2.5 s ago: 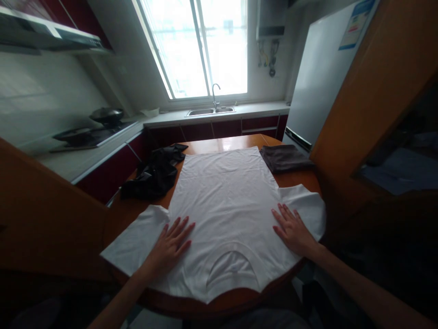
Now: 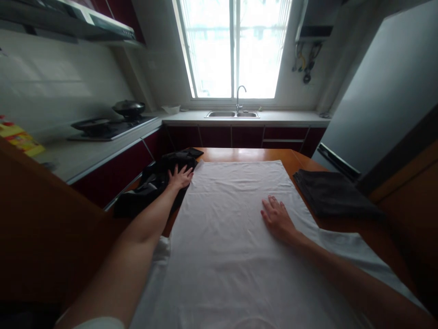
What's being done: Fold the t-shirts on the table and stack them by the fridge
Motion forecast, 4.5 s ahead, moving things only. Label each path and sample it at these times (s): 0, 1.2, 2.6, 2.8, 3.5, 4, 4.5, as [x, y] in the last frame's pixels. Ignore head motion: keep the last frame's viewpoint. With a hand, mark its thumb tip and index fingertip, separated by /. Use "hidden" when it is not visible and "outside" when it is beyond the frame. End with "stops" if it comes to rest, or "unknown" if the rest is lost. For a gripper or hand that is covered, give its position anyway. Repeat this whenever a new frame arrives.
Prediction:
white t-shirt: [237, 247] [246, 245] [248, 239] [247, 241] [247, 240] [246, 242] [249, 243]
left hand: [193, 173]/[192, 168] [216, 298]/[223, 268] [251, 274]/[252, 248] [248, 271]/[249, 246] [246, 272]/[247, 249] [205, 281]/[210, 259] [105, 312]/[106, 290]
right hand: [263, 211]/[262, 201] [285, 295]/[274, 266] [263, 270]/[262, 244] [263, 269]/[263, 244] [265, 269]/[265, 245] [273, 261]/[271, 239] [242, 275]/[241, 248]

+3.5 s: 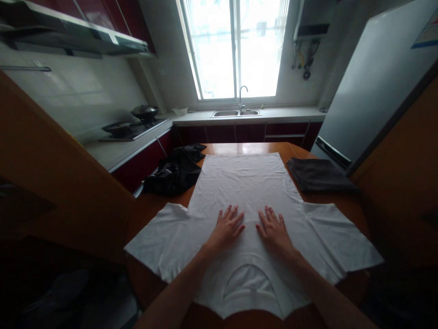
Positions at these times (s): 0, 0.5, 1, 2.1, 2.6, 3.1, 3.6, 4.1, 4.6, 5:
left hand: [243, 227]/[245, 214] [214, 226]/[217, 216] [153, 242]/[150, 233] [143, 250]/[139, 244] [142, 251]/[139, 244] [141, 252]/[137, 244] [147, 236]/[146, 215] [212, 242]/[225, 227] [210, 247]/[219, 233] [162, 268]/[164, 260]
right hand: [257, 225]/[259, 211] [262, 218]/[263, 206] [240, 226]/[240, 212] [236, 230]/[235, 217] unknown

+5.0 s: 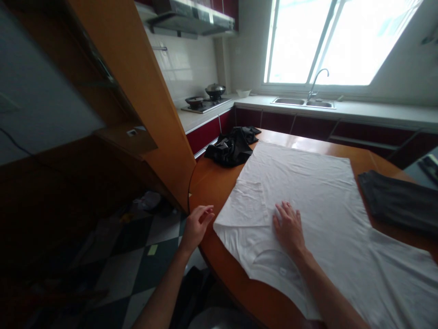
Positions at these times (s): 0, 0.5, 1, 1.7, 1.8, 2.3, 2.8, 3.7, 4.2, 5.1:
left hand: [213, 213]/[214, 208] [217, 227]/[217, 219] [215, 228]/[217, 223] [214, 201]/[222, 197] [224, 194]/[232, 191] [242, 208]/[246, 196] [244, 196]/[247, 187] [239, 191]/[243, 181] [235, 198]/[239, 188] [217, 228]/[219, 228]
right hand: [277, 215]/[276, 205] [267, 219]/[269, 215] [269, 213]/[267, 213] [270, 216]/[267, 209] [269, 215]/[266, 209] [272, 215]/[264, 208] [269, 201]/[266, 195] [252, 199]/[253, 188] [256, 200]/[258, 188] unknown

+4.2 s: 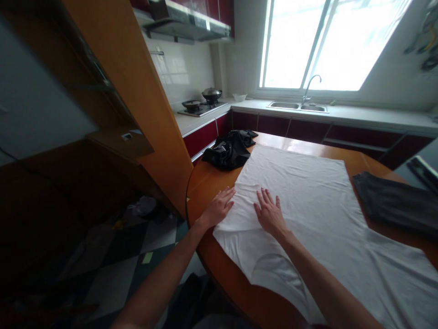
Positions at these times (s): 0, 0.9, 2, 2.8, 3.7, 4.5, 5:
white t-shirt: [290, 202] [294, 202] [291, 202] [289, 203] [289, 201] [281, 196] [277, 192]
left hand: [235, 202]/[238, 191] [217, 233]/[218, 233] [240, 204]/[247, 198] [251, 197]/[250, 186] [258, 203]/[258, 192] [255, 197]/[255, 187] [254, 197]/[254, 186]

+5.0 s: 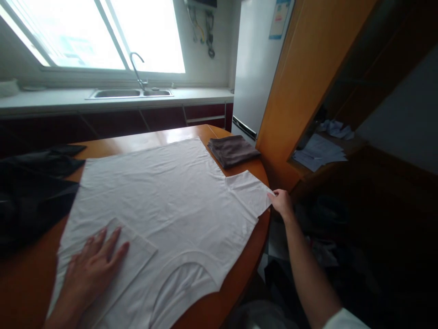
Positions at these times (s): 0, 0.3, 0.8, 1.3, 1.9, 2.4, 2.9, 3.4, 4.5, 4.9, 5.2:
white t-shirt: [156, 208] [157, 209] [158, 209] [163, 208] [158, 213] [156, 212] [154, 214] [158, 212] [162, 215] [169, 211] [169, 210]
left hand: [120, 245]/[116, 230] [121, 243]/[117, 230] [122, 244]/[117, 231] [183, 245]/[188, 231] [197, 230]/[204, 230] [194, 226]/[196, 230] [195, 226]/[196, 230] [199, 233]/[200, 235] [204, 243]/[210, 241] [218, 262]/[224, 259] [220, 268]/[225, 264]
right hand: [269, 194]/[270, 194] [257, 185]/[259, 186] [233, 181]/[233, 182] [239, 186]/[236, 186] [210, 187]/[210, 185] [208, 183]/[209, 182] [233, 197]/[227, 188] [227, 211]/[227, 196] [215, 182]/[212, 178] [204, 188]/[205, 188] [204, 184]/[205, 184]

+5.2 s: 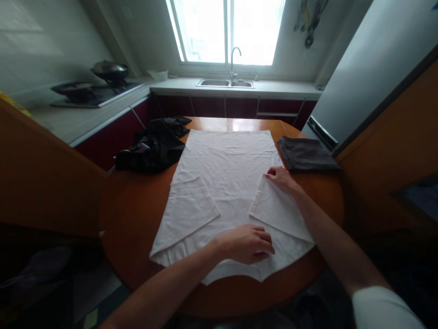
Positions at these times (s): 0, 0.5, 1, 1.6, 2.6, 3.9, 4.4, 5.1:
left hand: [269, 258]/[275, 259] [260, 223]/[267, 212] [261, 229]/[265, 210] [261, 228]/[265, 210] [221, 189]/[224, 174] [159, 231]/[166, 220] [185, 207]/[183, 192] unknown
right hand: [266, 175]/[266, 177] [292, 180]/[285, 172] [293, 181]/[294, 170] [286, 200]/[287, 185] [307, 215]/[303, 198] [291, 215]/[284, 202] [280, 206]/[281, 194] [274, 191]/[277, 181]

